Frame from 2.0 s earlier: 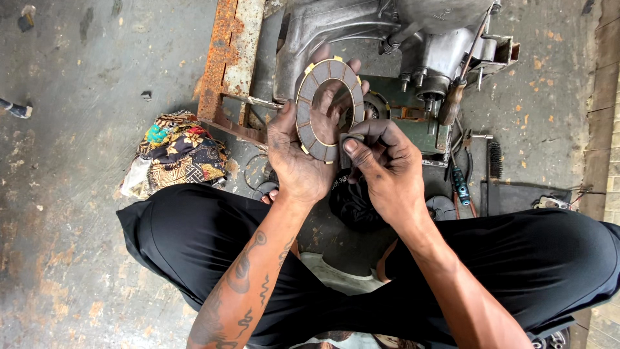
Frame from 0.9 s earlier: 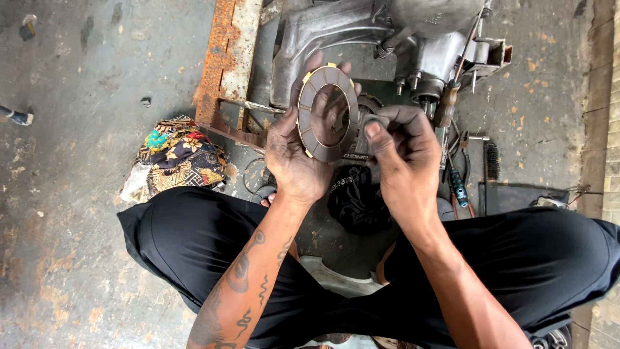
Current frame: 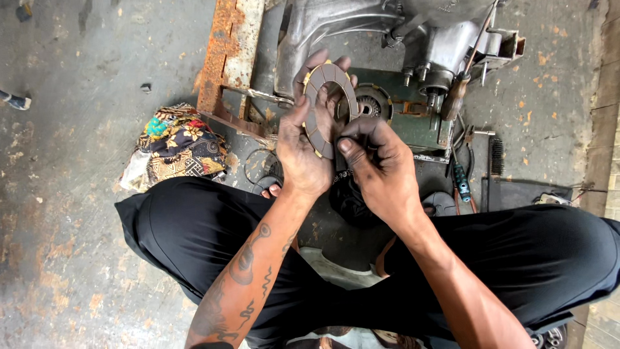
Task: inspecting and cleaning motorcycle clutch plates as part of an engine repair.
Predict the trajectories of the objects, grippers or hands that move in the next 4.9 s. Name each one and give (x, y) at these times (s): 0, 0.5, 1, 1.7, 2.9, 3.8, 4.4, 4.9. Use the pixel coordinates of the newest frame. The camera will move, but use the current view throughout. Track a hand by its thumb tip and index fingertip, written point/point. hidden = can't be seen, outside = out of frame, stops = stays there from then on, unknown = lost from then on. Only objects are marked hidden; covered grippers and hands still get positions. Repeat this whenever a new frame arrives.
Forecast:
clutch friction plate with brass tabs: (329, 110) (327, 104) (330, 96) (324, 101) (318, 100) (321, 101) (323, 104) (326, 105)
small folded piece of sandpaper: (345, 150) (387, 127) (374, 138) (390, 117) (364, 132) (347, 149) (347, 152) (349, 147)
left hand: (305, 101)/(324, 59) (299, 94)/(316, 51) (309, 102)/(303, 41) (274, 76)/(334, 42) (274, 83)/(320, 42) (279, 90)/(324, 43) (288, 90)/(329, 49) (290, 93)/(330, 50)
right hand: (344, 141)/(344, 140) (395, 111)/(390, 111) (371, 121)/(371, 136) (398, 107)/(384, 107) (357, 140)/(361, 124) (344, 146)/(346, 140) (343, 144)/(346, 135) (346, 145)/(348, 143)

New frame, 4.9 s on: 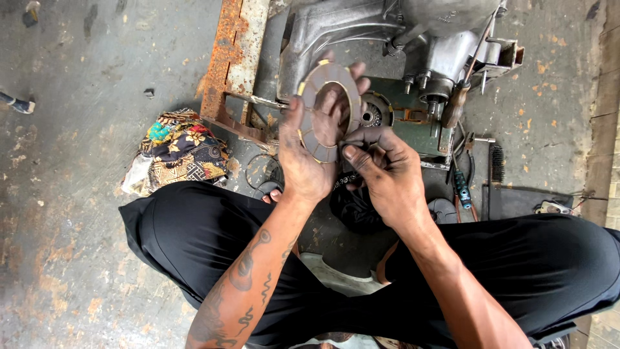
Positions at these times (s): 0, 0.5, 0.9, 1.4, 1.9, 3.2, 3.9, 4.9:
clutch friction plate with brass tabs: (328, 111) (338, 112) (328, 111) (323, 114) (313, 105) (352, 112) (321, 102) (344, 112)
small folded piece of sandpaper: (351, 153) (387, 126) (350, 153) (342, 156) (395, 146) (386, 157) (365, 135) (358, 139)
left hand: (293, 99)/(333, 58) (300, 94)/(339, 52) (288, 94)/(324, 52) (289, 105)/(314, 65) (254, 87)/(298, 48) (285, 82)/(380, 68) (272, 87)/(334, 56) (315, 100)/(349, 65)
right hand: (347, 151)/(349, 149) (383, 124)/(388, 116) (346, 150)/(351, 146) (339, 155)/(340, 151) (396, 143)/(399, 127) (387, 123)/(388, 153) (363, 137)/(359, 127) (360, 137)/(358, 134)

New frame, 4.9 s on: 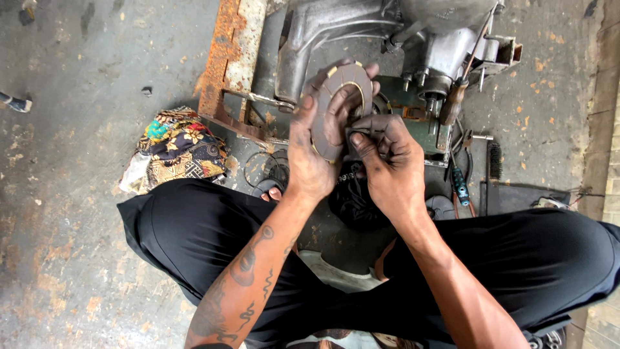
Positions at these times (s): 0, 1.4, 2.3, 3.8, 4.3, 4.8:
clutch friction plate with brass tabs: (342, 111) (372, 97) (374, 93) (367, 112) stops
left hand: (313, 100)/(347, 65) (334, 91)/(348, 95) (331, 94)/(336, 91) (351, 119)/(340, 106) (350, 117)/(341, 106) (346, 121)/(339, 109)
right hand: (358, 136)/(356, 133) (411, 104)/(403, 115) (412, 101)/(410, 103) (381, 126)/(397, 122) (379, 127)/(393, 119) (377, 131)/(390, 119)

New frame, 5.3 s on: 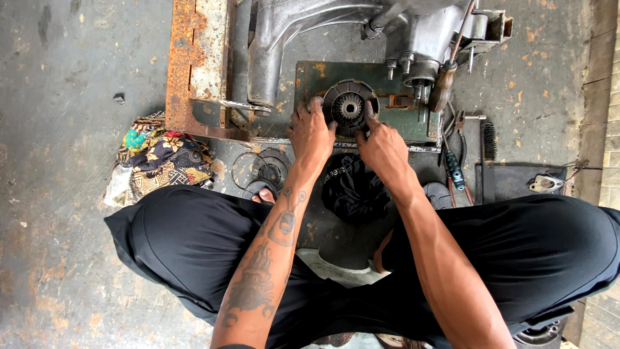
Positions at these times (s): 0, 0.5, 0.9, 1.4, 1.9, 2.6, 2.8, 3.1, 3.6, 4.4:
clutch friction plate with brass tabs: (351, 105) (351, 107) (350, 108) (350, 107) (350, 107) (350, 109) (351, 107) (353, 102) (355, 101) (246, 156)
left hand: (332, 126)/(320, 105) (325, 116)/(317, 110) (316, 120)/(325, 109) (321, 119)/(326, 107) (321, 118)/(323, 106) (323, 121)/(329, 107) (321, 115)/(326, 104) (324, 106)/(322, 101) (327, 103)/(330, 91) (222, 156)/(228, 158)
right hand: (359, 133)/(366, 104) (368, 124)/(383, 107) (374, 130)/(382, 114) (372, 130)/(378, 117) (372, 129)/(378, 123) (369, 128)/(376, 123) (376, 119)/(375, 119) (376, 120)/(375, 118) (382, 111)/(386, 110) (293, 168)/(295, 163)

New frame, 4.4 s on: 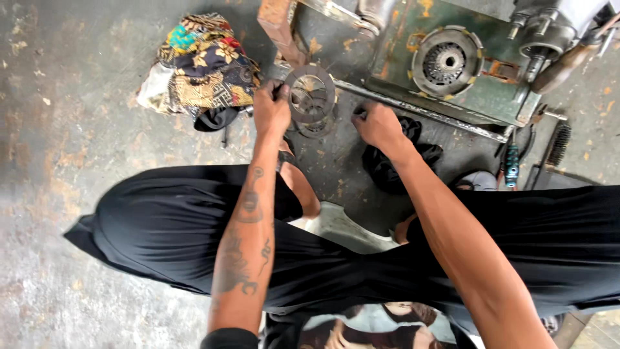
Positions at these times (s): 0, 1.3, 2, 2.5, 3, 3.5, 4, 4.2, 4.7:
clutch friction plate with brass tabs: (309, 94) (317, 92) (324, 95) (397, 100) (477, 100) (462, 101) (460, 108) stops
second clutch friction plate: (315, 119) (315, 119) (331, 143) (441, 117) (487, 107) (469, 111) (470, 114) (468, 114) (474, 113)
left hand: (284, 87)/(289, 91) (299, 84)/(302, 86) (306, 87)/(310, 90) (369, 85)/(374, 85) (456, 79)/(458, 81) (429, 79)/(442, 75) (448, 98)/(450, 83) (444, 98)/(447, 79) (450, 91)/(452, 78)
right hand: (353, 121)/(355, 117) (330, 132)/(341, 122) (345, 134)/(349, 132) (469, 115)/(475, 107) (502, 108)/(498, 108) (467, 111)/(511, 75) (477, 102)/(502, 79) (478, 100)/(507, 78) (476, 97)/(510, 76)

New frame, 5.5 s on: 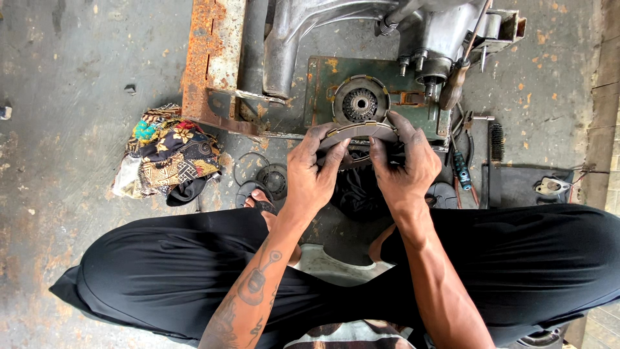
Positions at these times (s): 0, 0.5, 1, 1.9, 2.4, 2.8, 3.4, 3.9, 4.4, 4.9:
clutch friction plate with brass tabs: (357, 142) (358, 144) (355, 146) (389, 176) (384, 179) (377, 185) (381, 187) (382, 185) (377, 186) (377, 181)
second clutch friction plate: (357, 144) (358, 147) (355, 148) (387, 177) (382, 179) (375, 186) (380, 187) (380, 186) (375, 187) (376, 182)
left hand: (346, 140)/(346, 128) (343, 147)/(341, 135) (344, 148)/(339, 138) (424, 227)/(419, 184) (378, 175)/(375, 128) (368, 164)/(371, 140) (365, 160)/(365, 145) (365, 160)/(361, 142) (361, 161)/(356, 146) (356, 156)/(349, 146)
right hand: (371, 135)/(391, 114) (372, 138)/(390, 123) (372, 136)/(387, 128) (359, 145)/(350, 141) (357, 156)/(358, 166) (359, 162)/(356, 159) (356, 170)/(353, 173) (345, 165)/(343, 163) (344, 174)/(347, 165) (351, 180)/(350, 187)

